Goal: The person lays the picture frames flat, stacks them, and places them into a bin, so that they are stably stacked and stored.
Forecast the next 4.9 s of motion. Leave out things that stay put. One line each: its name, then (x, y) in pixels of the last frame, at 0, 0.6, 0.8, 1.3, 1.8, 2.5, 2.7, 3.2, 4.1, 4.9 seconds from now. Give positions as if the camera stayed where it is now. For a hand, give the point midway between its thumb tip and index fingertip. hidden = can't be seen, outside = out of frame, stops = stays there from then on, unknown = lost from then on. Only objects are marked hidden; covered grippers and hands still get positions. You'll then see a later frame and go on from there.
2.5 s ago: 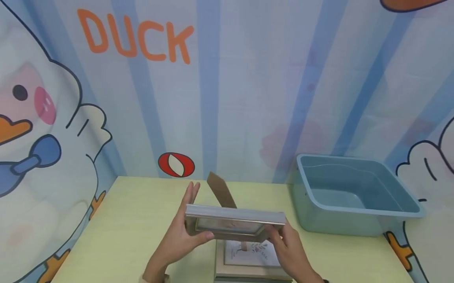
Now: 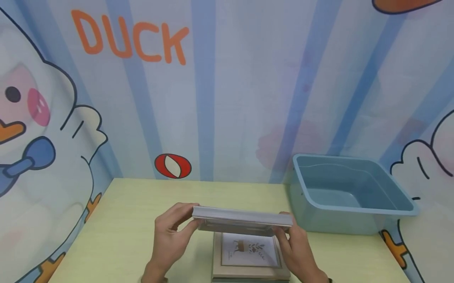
silver picture frame with pink flower print: (241, 221) (231, 219) (231, 220) (235, 224) (243, 224) (249, 233) (249, 234) (250, 239) stops
left hand: (204, 207) (195, 198) (196, 197) (201, 190) (207, 204) (215, 218) (215, 221) (218, 226) (214, 221) (241, 229)
right hand: (269, 214) (266, 207) (266, 211) (271, 216) (278, 218) (280, 223) (279, 225) (279, 228) (282, 228) (359, 189)

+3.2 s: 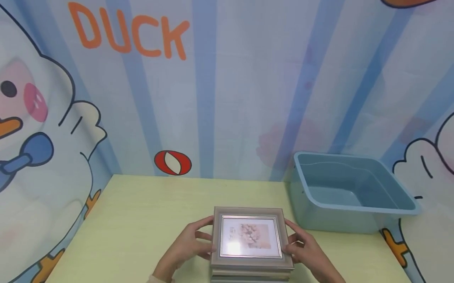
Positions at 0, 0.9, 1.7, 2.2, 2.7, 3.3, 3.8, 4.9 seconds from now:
blue plastic bin: (350, 192) (350, 192) (350, 192) (350, 192) (349, 192) (320, 189) (312, 188) (281, 187)
left hand: (218, 224) (214, 219) (242, 227) (242, 229) unknown
right hand: (279, 226) (283, 226) (360, 188) (363, 188) (357, 194) (324, 191) (350, 178) (319, 181)

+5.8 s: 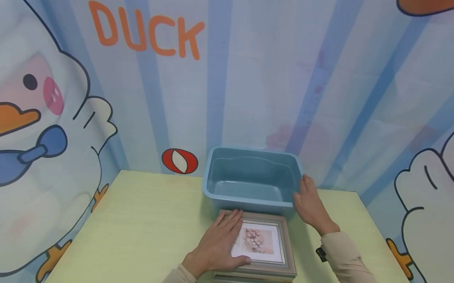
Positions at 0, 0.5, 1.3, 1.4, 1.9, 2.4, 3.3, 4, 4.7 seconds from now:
right hand: (294, 181) (295, 178) (288, 222) (285, 224) (278, 229) (276, 230) (283, 230) (288, 228) (289, 230)

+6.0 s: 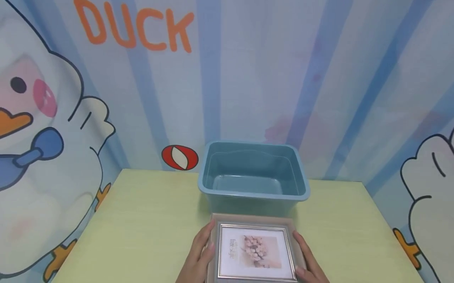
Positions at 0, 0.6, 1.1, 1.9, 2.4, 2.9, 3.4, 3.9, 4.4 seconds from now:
silver picture frame with pink flower print: (255, 252) (253, 254) (251, 253) (258, 231) (264, 191) (267, 143) (262, 126) (257, 135) (251, 147)
stack of picture frames: hidden hidden hidden hidden (264, 259) (268, 206) (262, 171) (257, 169) (251, 176)
left hand: (215, 223) (213, 225) (215, 231) (212, 210) (210, 171) (213, 128) (221, 114) (226, 126) (224, 136)
right hand: (290, 238) (288, 239) (288, 238) (302, 214) (313, 175) unknown

